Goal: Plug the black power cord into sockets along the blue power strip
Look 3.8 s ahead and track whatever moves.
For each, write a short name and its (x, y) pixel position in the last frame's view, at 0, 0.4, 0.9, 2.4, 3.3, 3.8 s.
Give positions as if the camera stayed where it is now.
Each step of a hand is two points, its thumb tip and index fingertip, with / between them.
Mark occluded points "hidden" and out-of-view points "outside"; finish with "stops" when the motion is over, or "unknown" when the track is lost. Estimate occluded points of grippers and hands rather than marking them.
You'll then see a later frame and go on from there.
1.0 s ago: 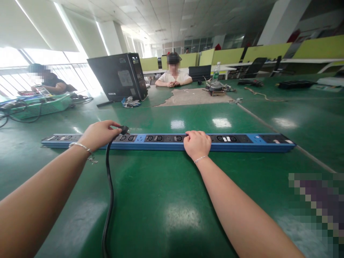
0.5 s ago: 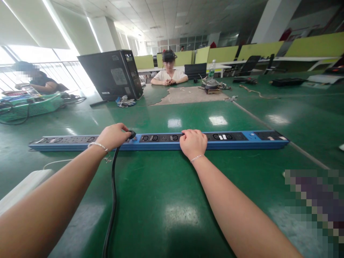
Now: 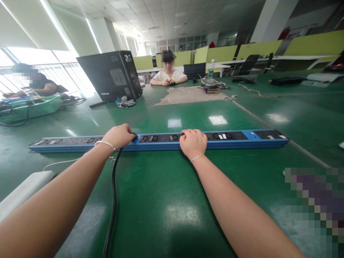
black power cord: (114, 189) (115, 192) (116, 192) (121, 190) (124, 190) (126, 192)
left hand: (135, 135)/(130, 135) (135, 136)/(131, 136) (136, 136)/(133, 135) (121, 136)/(127, 135) stops
right hand: (185, 136)/(182, 133) (185, 136)/(181, 133) (185, 136)/(181, 134) (124, 141)/(132, 132) (126, 147)/(134, 133) (127, 145)/(134, 133)

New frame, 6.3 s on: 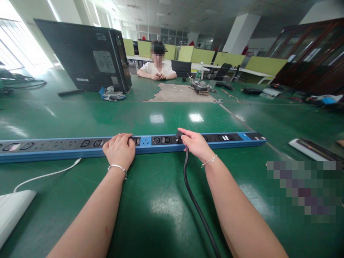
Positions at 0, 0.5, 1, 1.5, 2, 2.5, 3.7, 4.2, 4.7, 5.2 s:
black power cord: hidden hidden (187, 189) (184, 193) (185, 194) (185, 192) (189, 196) stops
left hand: (130, 139)/(132, 136) (130, 139)/(133, 136) (130, 139)/(132, 136) (130, 139)/(132, 136) (130, 139)/(132, 136) (130, 139)/(133, 136) (132, 139)/(135, 136) (160, 151)/(161, 140) (162, 154)/(165, 141) (160, 153)/(164, 141)

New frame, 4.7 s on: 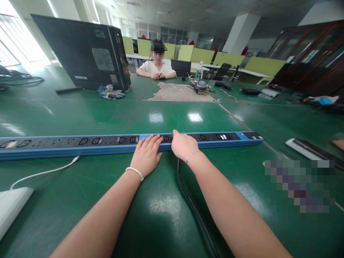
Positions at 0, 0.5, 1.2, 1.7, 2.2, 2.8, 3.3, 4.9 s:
black power cord: (185, 193) (186, 194) (185, 195) (197, 215) (194, 208) (186, 193) (189, 195) (238, 195)
left hand: (160, 153)/(163, 139) (158, 151)/(163, 139) (162, 151)/(162, 140) (164, 147)/(164, 141) (163, 146)/(161, 143) (166, 149)/(163, 140) stops
right hand: (177, 140)/(174, 135) (175, 140)/(175, 131) (176, 139)/(175, 131) (162, 152)/(164, 143) (164, 151)/(166, 152) (176, 139)/(176, 139) (177, 139)/(176, 139) (222, 135)/(222, 132)

